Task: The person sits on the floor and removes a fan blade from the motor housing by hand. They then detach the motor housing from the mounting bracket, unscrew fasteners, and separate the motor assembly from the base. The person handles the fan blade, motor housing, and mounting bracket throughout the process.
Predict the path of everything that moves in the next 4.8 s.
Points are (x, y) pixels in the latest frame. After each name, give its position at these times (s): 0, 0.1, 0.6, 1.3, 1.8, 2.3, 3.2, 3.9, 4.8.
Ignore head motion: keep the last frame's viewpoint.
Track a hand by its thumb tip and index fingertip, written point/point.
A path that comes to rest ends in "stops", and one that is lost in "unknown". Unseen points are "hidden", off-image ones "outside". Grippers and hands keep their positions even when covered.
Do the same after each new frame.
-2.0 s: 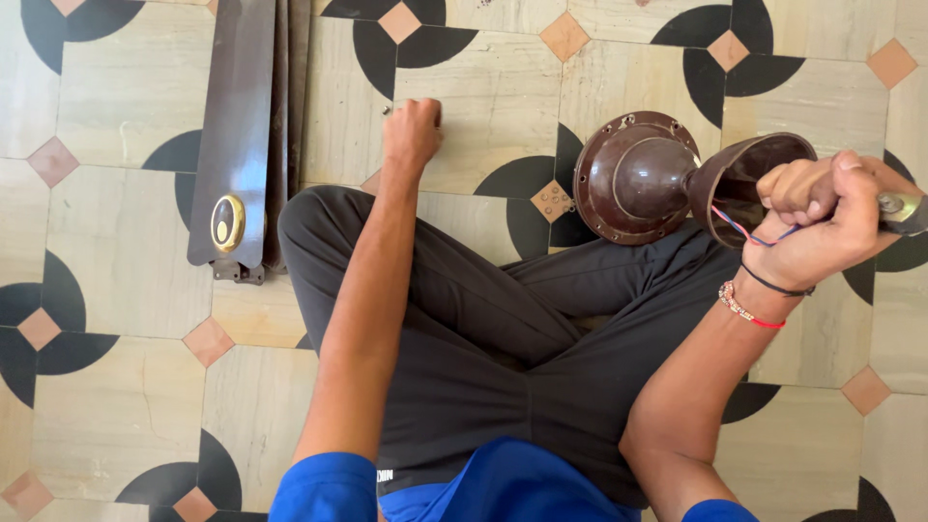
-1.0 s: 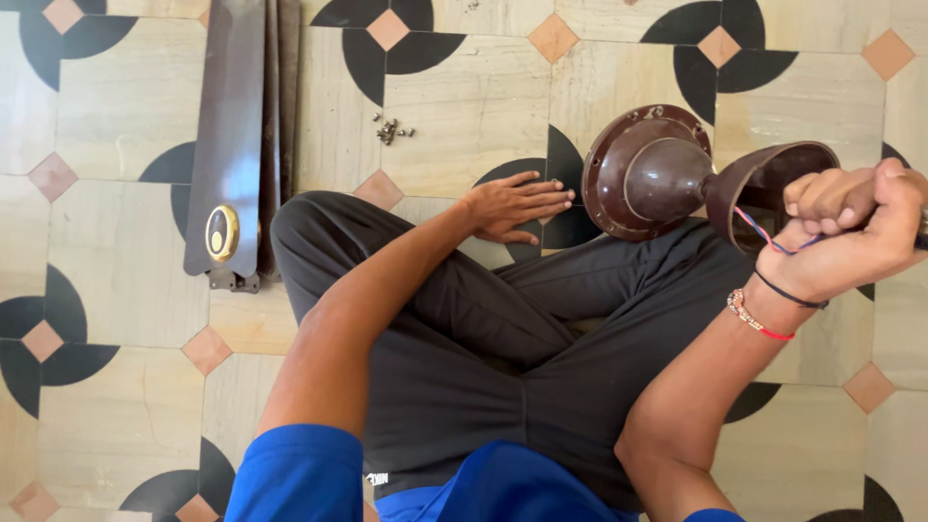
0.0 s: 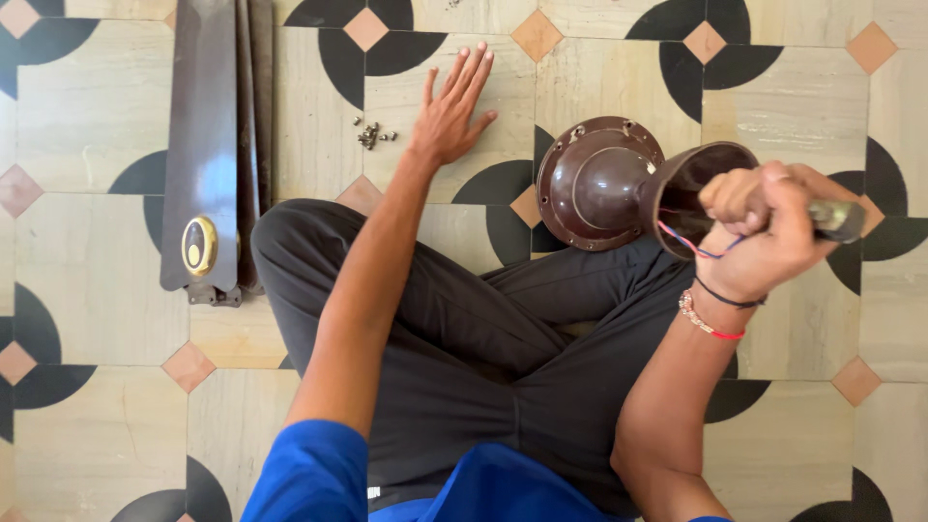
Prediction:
brown fan motor with downrod: (647, 191) (636, 193) (546, 226) (521, 227) stops
bunch of small metal washers: hidden (488, 71) (459, 101) stops
left hand: (493, 114)/(489, 58) (487, 109)/(480, 47) (478, 150)/(477, 157) (498, 153)/(481, 168) (516, 171)/(477, 180) (514, 172)/(489, 181) (474, 172)/(441, 197) (498, 166)/(467, 191) (498, 165)/(488, 162)
right hand: (783, 173)/(763, 209) (757, 176)/(752, 200) (618, 191)/(636, 238) (549, 214)/(574, 255) (513, 224)/(531, 251) (469, 256)/(508, 281) (532, 200)/(560, 243) (531, 214)/(549, 246) (527, 225)/(534, 242)

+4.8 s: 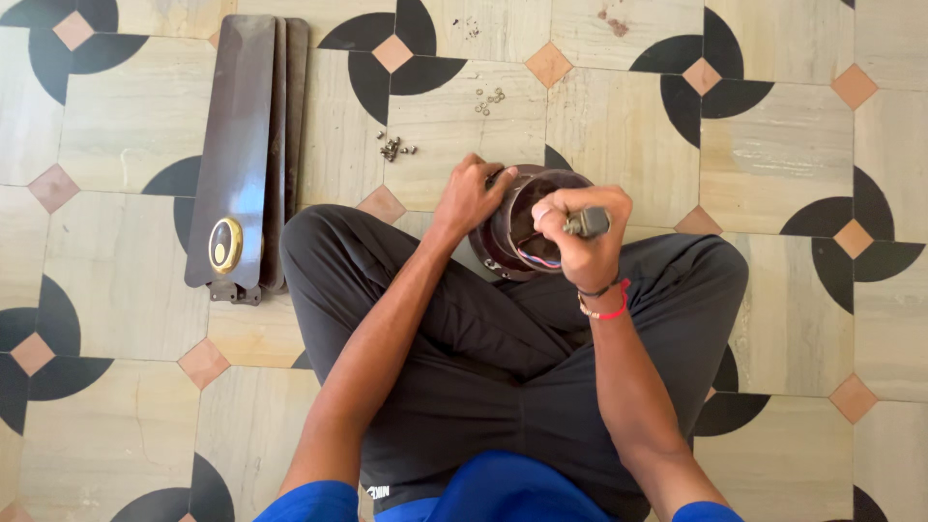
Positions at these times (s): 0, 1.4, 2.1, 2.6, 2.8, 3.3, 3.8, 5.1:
brown fan motor with downrod: (529, 222) (539, 214) (544, 212) (543, 219) (544, 216) (539, 212) (540, 201) (549, 202)
left hand: (511, 171)/(500, 171) (525, 176)/(506, 177) (532, 168)/(501, 185) (505, 173)/(478, 210) (503, 166)/(474, 188) (507, 177)/(486, 185) (545, 134)/(559, 102) (598, 186)/(587, 152)
right hand: (547, 209)/(553, 226) (519, 216)/(534, 233) (513, 220)/(529, 237) (574, 179)/(593, 212) (576, 178)/(596, 211) (559, 178)/(575, 200) (592, 163)/(625, 141) (625, 164)/(623, 145)

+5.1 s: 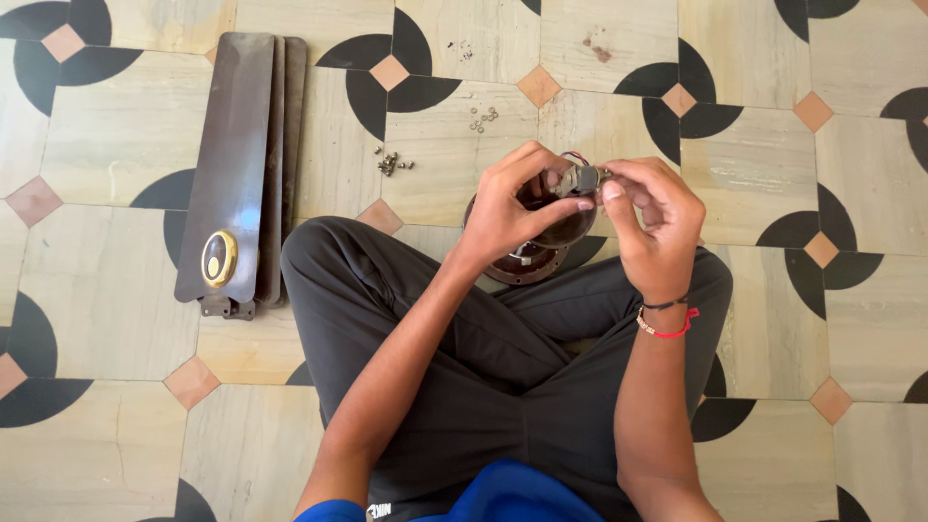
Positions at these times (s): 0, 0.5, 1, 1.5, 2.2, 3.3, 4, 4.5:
thin metal cotter pin: hidden (604, 176) (602, 177) (599, 179) (639, 138) hidden hidden hidden
small metal nut: hidden hidden hidden hidden (592, 178) (598, 152) (602, 152) (609, 148)
left hand: (582, 205)/(571, 173) (578, 202)/(569, 168) (576, 206)/(569, 170) (570, 206)/(567, 172) (570, 203)/(567, 171) (560, 195)/(560, 159) (561, 191)/(557, 148) (561, 194)/(559, 178)
right hand: (607, 184)/(605, 167) (610, 181)/(610, 163) (610, 173)/(610, 169) (609, 167)/(590, 164) (649, 123)/(646, 126) (621, 188)/(622, 185) (622, 190)/(620, 183) (636, 187)/(626, 184)

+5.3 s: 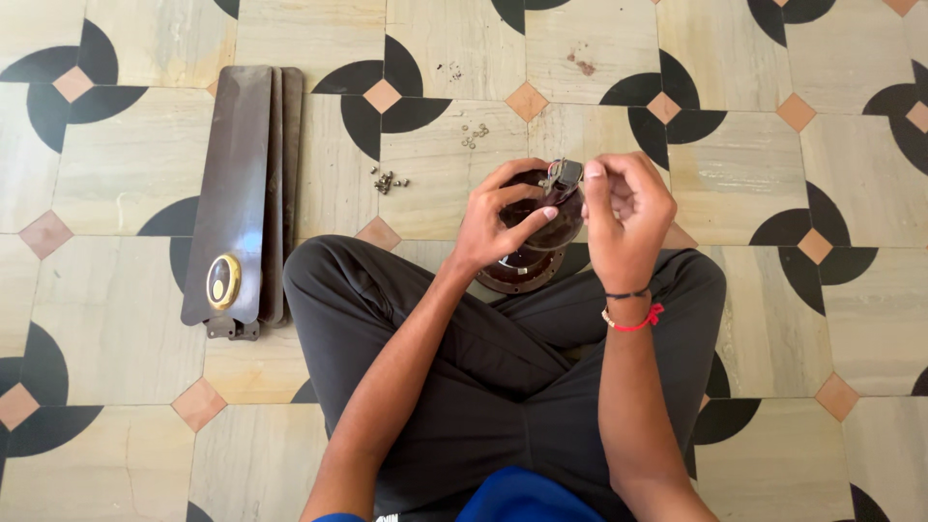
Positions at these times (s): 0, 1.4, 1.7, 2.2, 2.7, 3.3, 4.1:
right hand: (593, 166)/(587, 175) (578, 206)/(601, 179) (579, 205)/(594, 212) (589, 201)/(605, 197) (580, 184)/(590, 165) (583, 181)/(591, 162) (582, 184)/(601, 163)

